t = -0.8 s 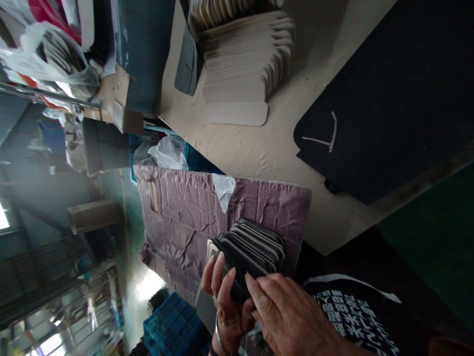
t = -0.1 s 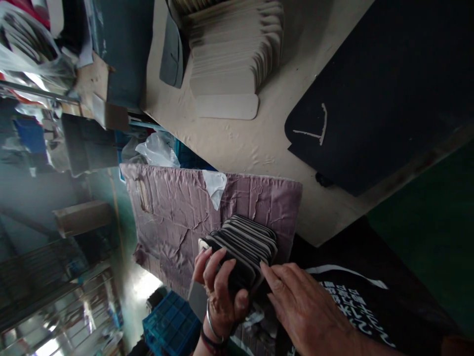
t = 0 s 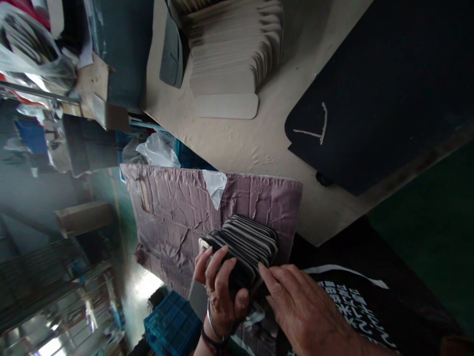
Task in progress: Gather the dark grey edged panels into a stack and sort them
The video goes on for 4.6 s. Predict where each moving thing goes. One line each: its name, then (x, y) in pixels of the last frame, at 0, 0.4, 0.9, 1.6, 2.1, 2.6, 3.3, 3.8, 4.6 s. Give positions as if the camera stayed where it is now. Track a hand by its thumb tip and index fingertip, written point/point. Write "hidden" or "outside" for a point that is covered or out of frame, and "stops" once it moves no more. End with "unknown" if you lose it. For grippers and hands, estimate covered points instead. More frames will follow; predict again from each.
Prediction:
left hand: (241, 291)/(234, 264) (252, 302)/(236, 258) (265, 307)/(221, 258) (249, 284)/(218, 274) (247, 285)/(218, 274) (246, 286)/(219, 274) (246, 287)/(219, 274) (245, 286)/(223, 270) (244, 285)/(221, 269)
right hand: (275, 294)/(258, 268) (268, 298)/(248, 278) (268, 293)/(248, 276) (265, 295)/(246, 280) (263, 296)/(245, 280) (263, 295)/(245, 281) (280, 282)/(264, 258) (282, 281)/(263, 259) (262, 284)/(252, 262)

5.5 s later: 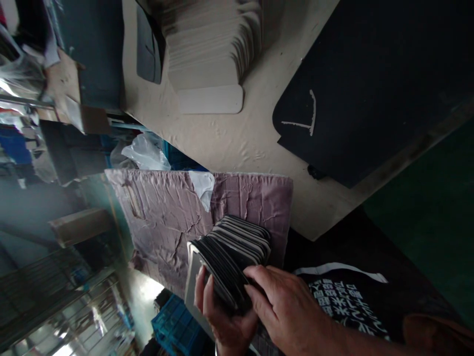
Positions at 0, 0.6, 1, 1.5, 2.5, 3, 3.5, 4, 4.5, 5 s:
left hand: (247, 285)/(211, 280) (242, 286)/(208, 280) (243, 284)/(212, 273) (243, 281)/(214, 271) (244, 280)/(213, 272) (243, 281)/(212, 279) (243, 278)/(217, 274) (242, 281)/(214, 277) (244, 276)/(217, 271) (254, 271)/(220, 268)
right hand: (252, 289)/(240, 281) (257, 293)/(241, 283) (271, 275)/(257, 257) (275, 278)/(255, 262) (274, 267)/(259, 246) (274, 272)/(255, 257) (275, 269)/(259, 242) (273, 269)/(257, 243) (267, 263)/(254, 257) (266, 272)/(252, 262)

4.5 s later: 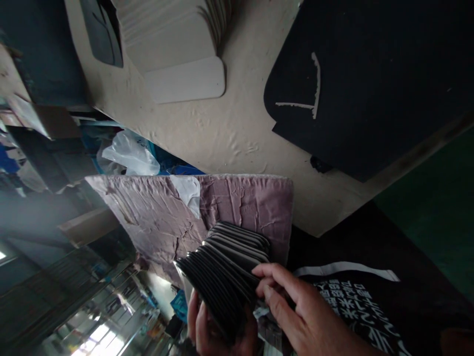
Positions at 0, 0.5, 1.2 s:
left hand: (242, 295)/(208, 298) (253, 290)/(211, 296) (250, 286)/(204, 299)
right hand: (265, 286)/(251, 279) (265, 298)/(248, 284) (265, 301)/(247, 285)

